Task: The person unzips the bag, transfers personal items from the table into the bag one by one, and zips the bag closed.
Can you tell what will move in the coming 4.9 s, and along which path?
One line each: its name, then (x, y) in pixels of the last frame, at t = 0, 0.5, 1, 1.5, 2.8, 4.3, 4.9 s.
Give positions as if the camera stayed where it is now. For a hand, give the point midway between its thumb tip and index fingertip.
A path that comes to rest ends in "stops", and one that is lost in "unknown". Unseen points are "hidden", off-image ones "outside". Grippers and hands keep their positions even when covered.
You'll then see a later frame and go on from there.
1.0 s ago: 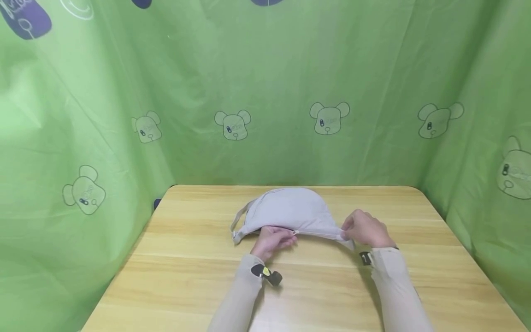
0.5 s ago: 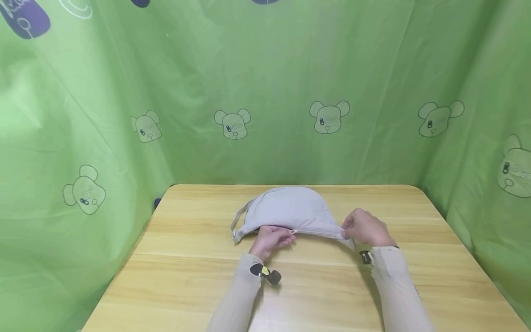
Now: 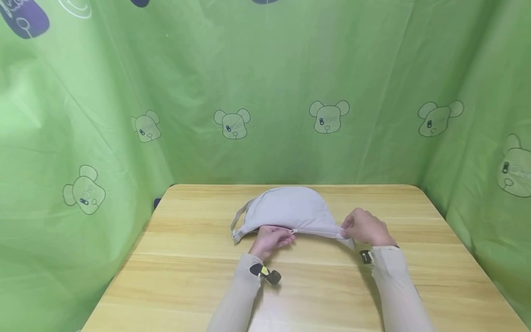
left hand: (304, 232) (303, 231) (301, 231) (299, 229) (296, 230) (291, 229) (286, 229)

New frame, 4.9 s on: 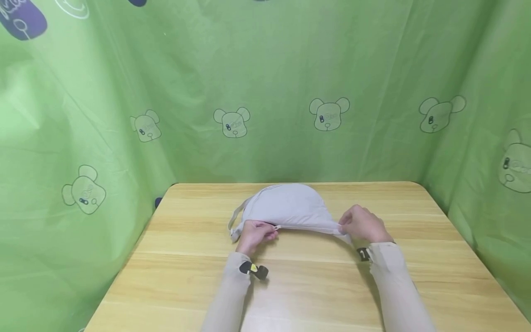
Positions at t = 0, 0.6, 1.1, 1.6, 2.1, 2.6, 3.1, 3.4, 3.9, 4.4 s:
left hand: (287, 228) (283, 227) (278, 227) (273, 227) (268, 226) (263, 227) (256, 229) (253, 230) (252, 231) (251, 235)
right hand: (351, 227) (351, 227) (351, 228) (351, 227) (351, 227) (351, 227) (351, 228) (351, 228) (350, 228) (351, 238)

